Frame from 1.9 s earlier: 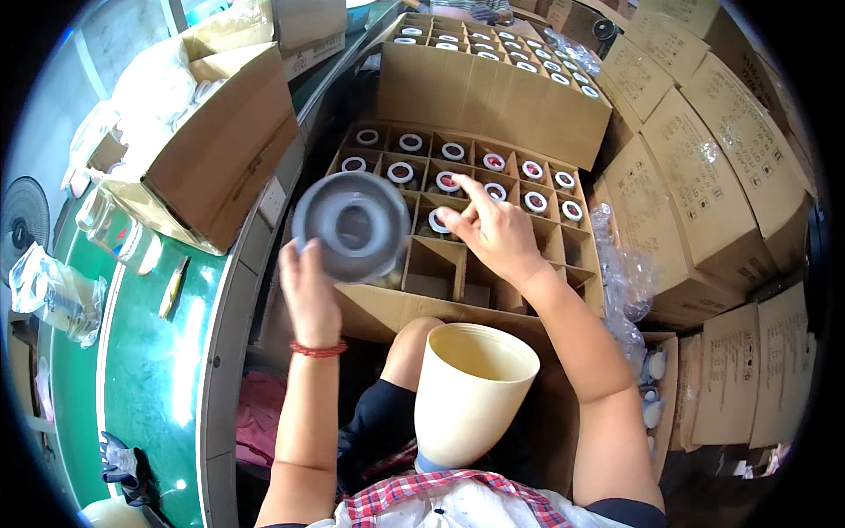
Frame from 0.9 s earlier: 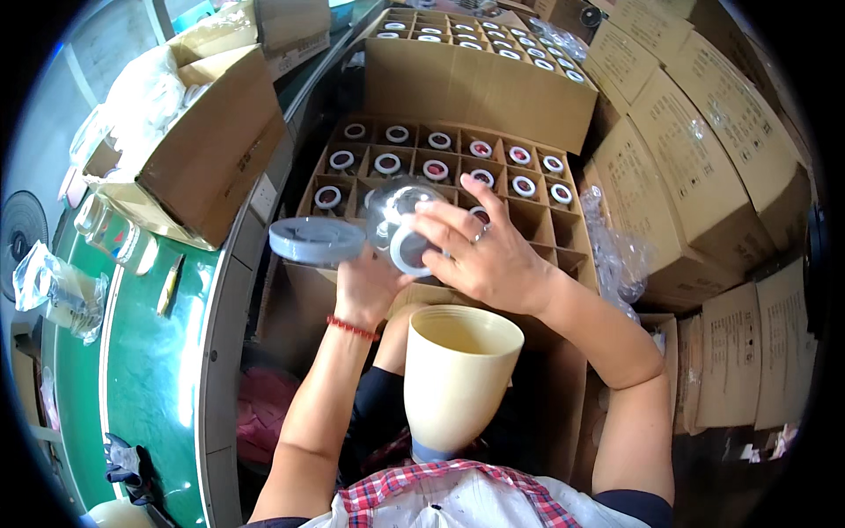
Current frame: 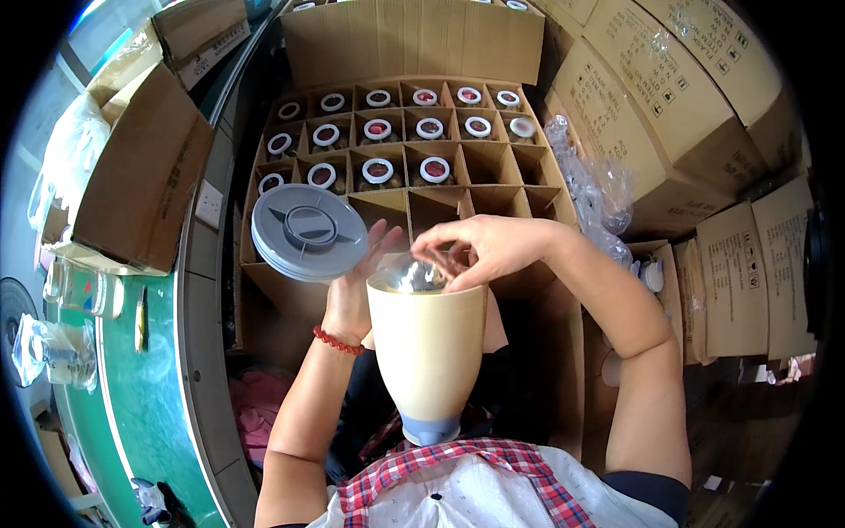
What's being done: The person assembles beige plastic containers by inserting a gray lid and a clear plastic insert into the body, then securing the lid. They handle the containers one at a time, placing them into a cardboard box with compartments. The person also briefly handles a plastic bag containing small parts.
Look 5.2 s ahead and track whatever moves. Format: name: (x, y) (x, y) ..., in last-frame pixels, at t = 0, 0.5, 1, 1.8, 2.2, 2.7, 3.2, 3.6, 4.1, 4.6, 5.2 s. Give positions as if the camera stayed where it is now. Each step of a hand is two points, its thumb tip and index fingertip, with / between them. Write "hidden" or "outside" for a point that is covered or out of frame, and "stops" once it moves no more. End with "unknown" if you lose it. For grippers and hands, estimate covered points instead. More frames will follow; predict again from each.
beige thermos jug body with blue-gray handle: (428, 350) (428, 350) (428, 350) (428, 350) (433, 349) (433, 360) (434, 361) (428, 370) (435, 370) (447, 359) (452, 358)
round gray screw-on base lid: (309, 232) (299, 228) (334, 222) (312, 225) (433, 271) (437, 285) (435, 289) (434, 314) (447, 305) (466, 291) (474, 288)
silvery glass thermos liner: (419, 276) (419, 305) (427, 297) (427, 297) hidden hidden hidden hidden hidden hidden hidden
left hand: (352, 239)/(384, 224) (326, 253)/(352, 239) (298, 254)/(291, 227) (297, 270)/(287, 244) (366, 268)/(405, 266) (364, 271)/(395, 295) (369, 272)/(401, 295) (381, 281)/(403, 304) (421, 341)/(436, 329) (441, 313)/(448, 295) (473, 309)/(475, 283)
right hand: (449, 294)/(419, 253) (434, 323)/(439, 283) (432, 262)/(411, 217) (424, 237)/(434, 217) (496, 274)/(475, 269) (487, 307)/(478, 294) (514, 250)/(469, 255) (463, 262)/(416, 275) (474, 287)/(452, 282) (447, 212)/(400, 239) (456, 210)/(409, 243)

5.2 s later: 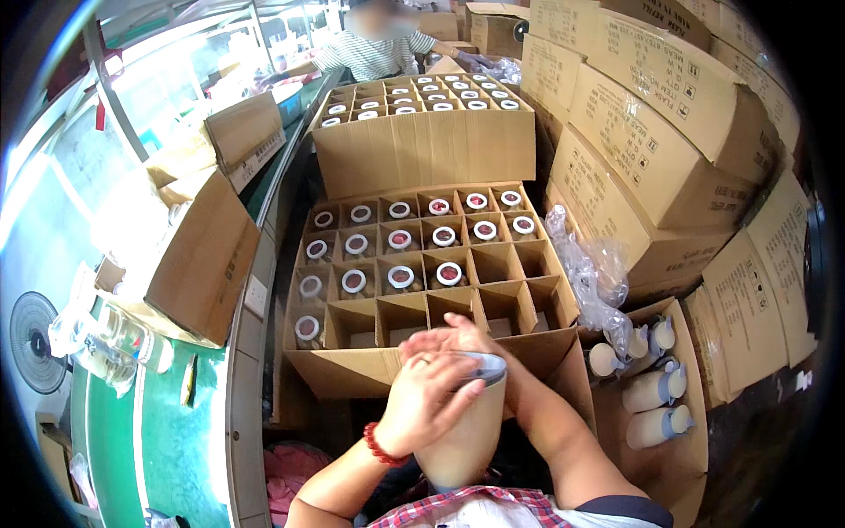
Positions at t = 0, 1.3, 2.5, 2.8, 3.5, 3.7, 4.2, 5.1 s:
beige thermos jug body with blue-gray handle: (459, 429) (462, 430) (449, 427) (455, 433) (453, 422) (435, 424) (460, 426) (468, 422)
round gray screw-on base lid: (470, 368) (464, 370) (452, 377) (465, 385) (458, 381) (433, 385) (459, 371) (471, 376)
left hand: (465, 382)/(466, 362) (474, 393)/(471, 378) (420, 375)/(434, 376) (447, 404)/(453, 399) (450, 403)/(455, 394) (394, 398)/(415, 401) (472, 396)/(474, 384) (449, 394)/(454, 380)
right hand: (455, 308)/(419, 337) (446, 313)/(409, 348) (477, 324)/(448, 349) (461, 339)/(429, 363) (453, 335)/(414, 367) (465, 352)/(436, 364) (445, 333)/(405, 363) (465, 325)/(431, 349)

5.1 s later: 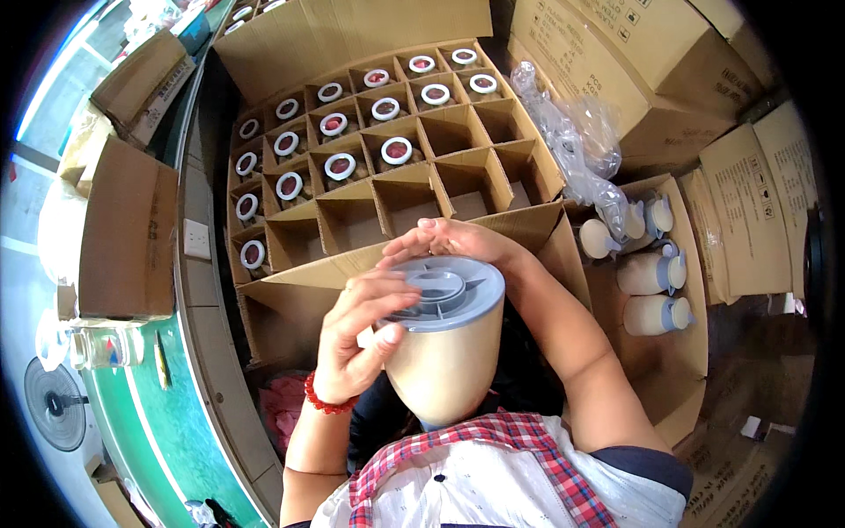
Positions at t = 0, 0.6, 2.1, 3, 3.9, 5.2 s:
beige thermos jug body with blue-gray handle: (441, 354) (441, 399) (444, 397) (466, 371) (480, 359) (516, 298)
round gray screw-on base lid: (437, 290) (441, 362) (483, 350) (504, 316) (575, 380) hidden
left hand: (405, 329)/(412, 304) (418, 295)/(433, 271) (388, 375)/(373, 363) (442, 431)/(417, 396) (376, 317)/(415, 339) (385, 393)/(371, 345)
right hand: (423, 219)/(386, 254) (463, 369)/(459, 344) (490, 349)/(482, 329) (470, 312)/(449, 274) (546, 420)/(581, 350) (598, 281)/(569, 268)

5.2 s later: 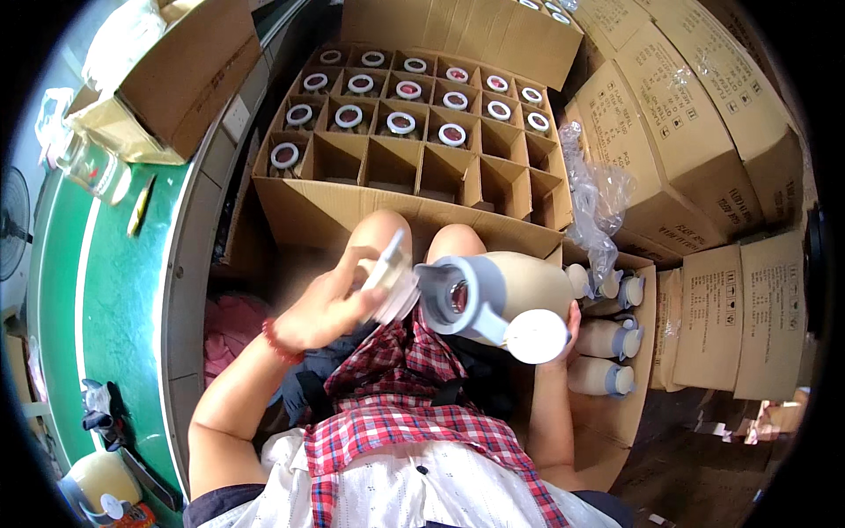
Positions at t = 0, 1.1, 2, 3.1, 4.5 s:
beige thermos jug body with blue-gray handle: (502, 296) (509, 293) (414, 257) (510, 268) (479, 256)
round gray screw-on base lid: hidden hidden (506, 282) hidden (590, 268)
beige jug stopper with gray lever: (391, 279) (401, 356) stops
left hand: (391, 306)/(382, 266) (474, 342)/(462, 286) (329, 213)/(369, 215) (470, 383)/(438, 259) (375, 255)/(386, 237)
right hand: (577, 305)/(555, 286) (578, 298)/(555, 276) (466, 371)/(490, 278) (597, 283)/(570, 239) (591, 306)/(570, 248)

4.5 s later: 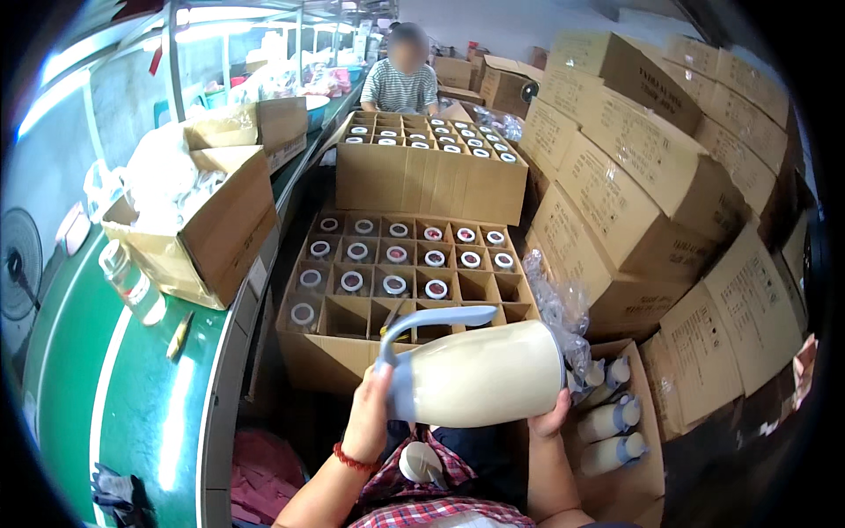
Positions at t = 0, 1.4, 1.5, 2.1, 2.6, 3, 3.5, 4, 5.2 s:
beige thermos jug body with blue-gray handle: (475, 375) (436, 380) (436, 382) (465, 365) (491, 407) (503, 405) (486, 403) (526, 367) (467, 341)
round gray screw-on base lid: (560, 363) (508, 379) (507, 380) hidden hidden hidden hidden hidden hidden
beige jug stopper with gray lever: (421, 462) (421, 462) (421, 462) (421, 462) (421, 462) (434, 466) (409, 395) (420, 366) (357, 308)
left hand: (404, 381)/(408, 371) (361, 360)/(374, 364) (361, 360)/(374, 365) (402, 361)/(390, 339) (454, 426)/(423, 373) (425, 485)/(427, 462) (422, 413)/(407, 376) (420, 339)/(433, 346) (359, 287)/(373, 273)
right hand: (566, 389)/(542, 355) (502, 439)/(499, 378) (505, 438)/(500, 377) (548, 357)/(516, 342) (558, 398)/(537, 386) (564, 396)/(544, 388) (556, 402)/(537, 390) (608, 401)/(594, 361) (527, 393)/(531, 347)

